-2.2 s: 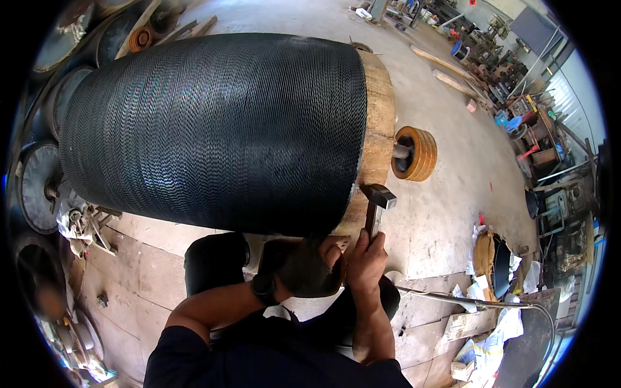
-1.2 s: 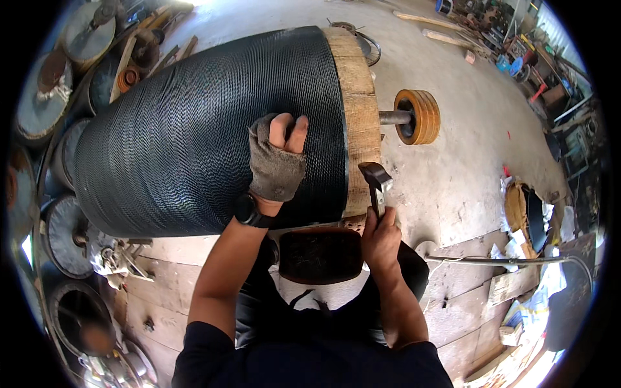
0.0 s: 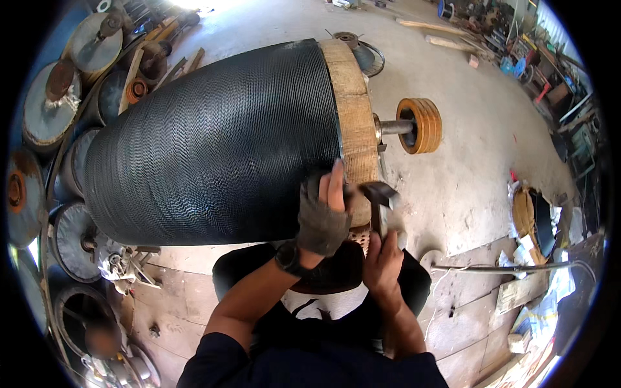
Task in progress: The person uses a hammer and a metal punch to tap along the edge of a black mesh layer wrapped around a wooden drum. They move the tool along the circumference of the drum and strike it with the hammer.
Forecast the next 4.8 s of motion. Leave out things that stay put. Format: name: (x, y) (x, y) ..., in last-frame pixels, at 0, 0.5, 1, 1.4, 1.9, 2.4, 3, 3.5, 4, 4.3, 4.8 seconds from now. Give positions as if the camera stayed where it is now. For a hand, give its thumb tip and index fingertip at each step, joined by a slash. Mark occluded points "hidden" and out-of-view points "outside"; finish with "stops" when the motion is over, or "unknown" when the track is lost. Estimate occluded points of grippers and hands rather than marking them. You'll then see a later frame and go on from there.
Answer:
steel hammer with wooden handle: (378, 199) (388, 205) (400, 219) (404, 220) (403, 214) (414, 219) (422, 234) (375, 193) (371, 200) stops
left hand: (345, 199)/(338, 166) (344, 270)/(340, 262) (346, 268)/(344, 261) (345, 257)/(342, 250) (327, 165)/(334, 148) (327, 159)/(331, 143) (323, 149)/(328, 131) (307, 132)/(314, 111) (339, 199)/(343, 175) (341, 194)/(343, 165) (348, 192)/(340, 158)
right hand: (371, 235)/(382, 226) (372, 235)/(380, 235) (376, 238)/(382, 235) (374, 238)/(380, 236) (378, 237)/(381, 238) (383, 235)/(386, 235) (379, 236)/(381, 238) (374, 221)/(379, 224) (368, 234)/(375, 234) (367, 235)/(373, 235) (369, 236)/(378, 234)

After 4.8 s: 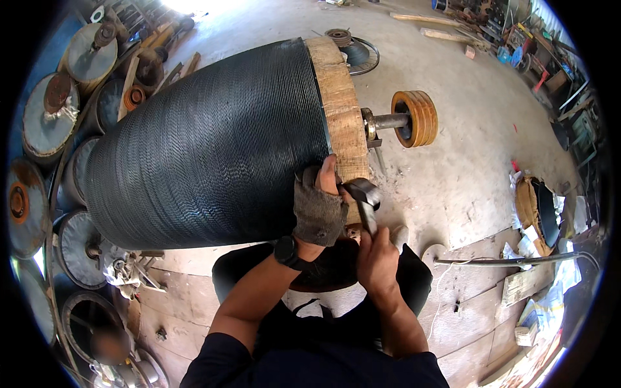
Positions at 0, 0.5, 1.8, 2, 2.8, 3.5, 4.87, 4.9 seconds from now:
steel hammer with wooden handle: (364, 198) (409, 220) (373, 195) (418, 213) (374, 193) (378, 192) (366, 196) (365, 196)
left hand: (341, 189)/(330, 156) (332, 232)/(329, 205) (352, 271)/(347, 264) (352, 266)/(347, 259) (340, 244)/(340, 227) (295, 164)/(295, 147) (327, 192)/(331, 166) (328, 190)/(333, 163)
right hand: (364, 233)/(373, 230) (378, 241)/(379, 238) (375, 234)/(372, 244) (383, 235)/(378, 243) (371, 230)/(375, 236) (372, 229)/(376, 233) (362, 229)/(371, 222) (362, 229)/(371, 222)

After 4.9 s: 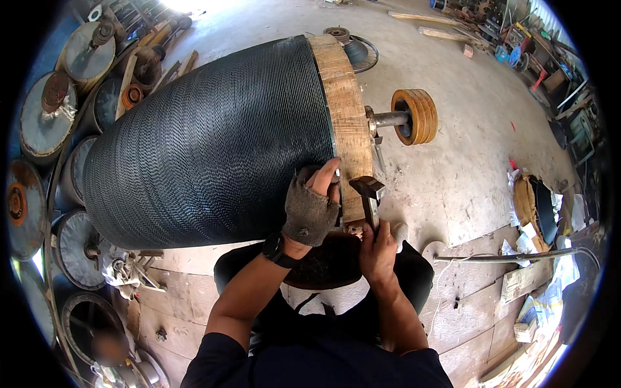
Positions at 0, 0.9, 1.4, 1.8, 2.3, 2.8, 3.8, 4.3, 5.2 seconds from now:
steel hammer with wooden handle: (368, 193) (374, 186) (369, 184) (391, 197) (407, 208) (377, 183) (372, 180) (403, 196) (366, 188)
left hand: (332, 187)/(337, 160) (350, 175)/(333, 140) (345, 245)/(345, 225) (347, 261)/(343, 258) (348, 259)/(345, 253) (352, 255)/(346, 239) (300, 155)/(303, 140) (295, 147)/(300, 128) (330, 183)/(336, 159)
right hand: (365, 226)/(373, 219) (368, 218)/(377, 212) (369, 220)/(376, 218) (376, 221)/(379, 226) (379, 220)/(381, 221) (375, 215)/(378, 225) (375, 213)/(380, 219) (379, 224)/(380, 226) (367, 223)/(373, 222)

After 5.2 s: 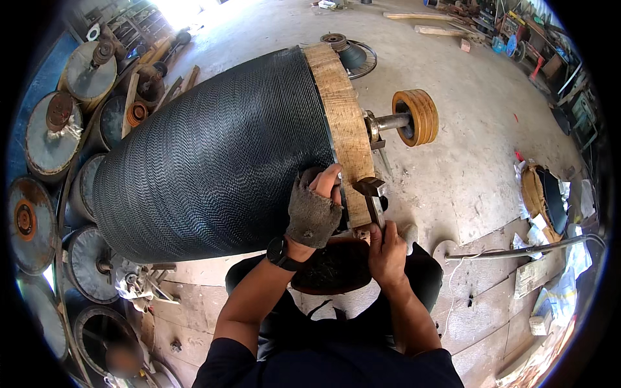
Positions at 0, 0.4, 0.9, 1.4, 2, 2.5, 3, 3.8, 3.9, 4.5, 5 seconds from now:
steel hammer with wooden handle: (371, 192) (366, 188) (414, 216) (376, 184) (441, 225) (379, 185) (415, 206) (377, 193) (376, 191) (373, 186) (379, 185)
left hand: (334, 190)/(337, 166) (341, 181)/(338, 150) (348, 219)/(339, 187) (362, 265)/(360, 262) (364, 267)/(362, 266) (367, 273)/(363, 268) (303, 175)/(300, 163) (330, 194)/(334, 174) (335, 197)/(337, 174) (341, 183)/(338, 151) (347, 190)/(336, 152)
right hand: (373, 227)/(380, 225) (370, 223)/(379, 217) (383, 230)/(390, 220) (378, 218)/(384, 223) (391, 229)/(393, 232) (378, 218)/(384, 225) (384, 227)/(385, 230) (376, 228)/(384, 227) (376, 227)/(384, 223) (372, 226)/(380, 222) (380, 226)/(384, 225)

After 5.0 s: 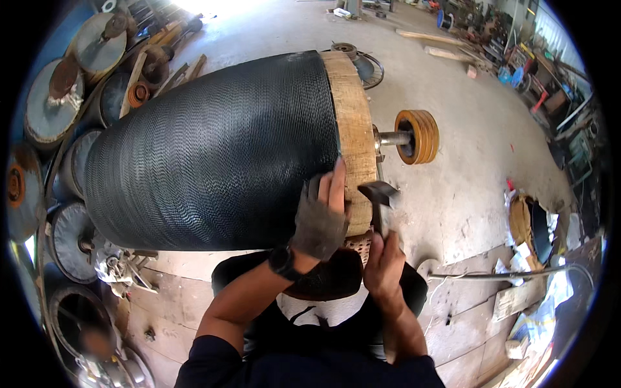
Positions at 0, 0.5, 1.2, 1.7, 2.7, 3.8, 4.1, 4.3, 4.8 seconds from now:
steel hammer with wooden handle: (378, 198) (395, 212) (391, 202) (379, 205) (376, 201) (376, 215) (400, 230) (388, 215) (394, 218)
left hand: (348, 200)/(343, 161) (346, 281)/(343, 273) (350, 280)/(347, 274) (354, 268)/(351, 259) (298, 163)/(307, 148) (346, 202)/(342, 164) (345, 244)/(342, 213) (344, 279)/(341, 258) (345, 276)/(339, 274)

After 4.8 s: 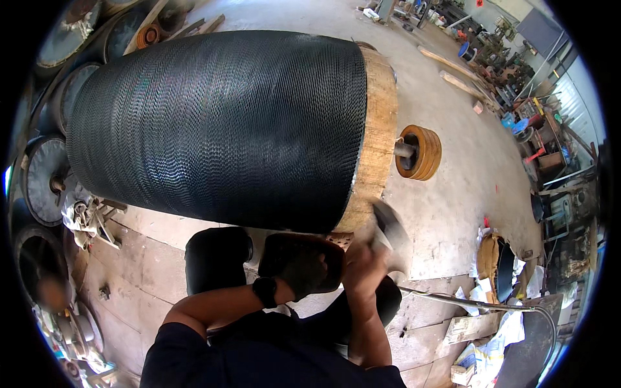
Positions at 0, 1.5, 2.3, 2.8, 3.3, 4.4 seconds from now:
steel hammer with wooden handle: (387, 226) (378, 216) (367, 213) (367, 204) (376, 192) (404, 223)
left hand: (321, 271)/(315, 268) (319, 165)/(334, 149) (337, 198)/(352, 180) (346, 190)/(359, 159) (351, 191)/(359, 151) (324, 273)/(323, 266)
right hand: (362, 247)/(363, 251) (362, 246)/(364, 252) (356, 244)/(361, 246) (357, 240)/(368, 230) (367, 232)/(371, 235) (378, 248)/(372, 250)

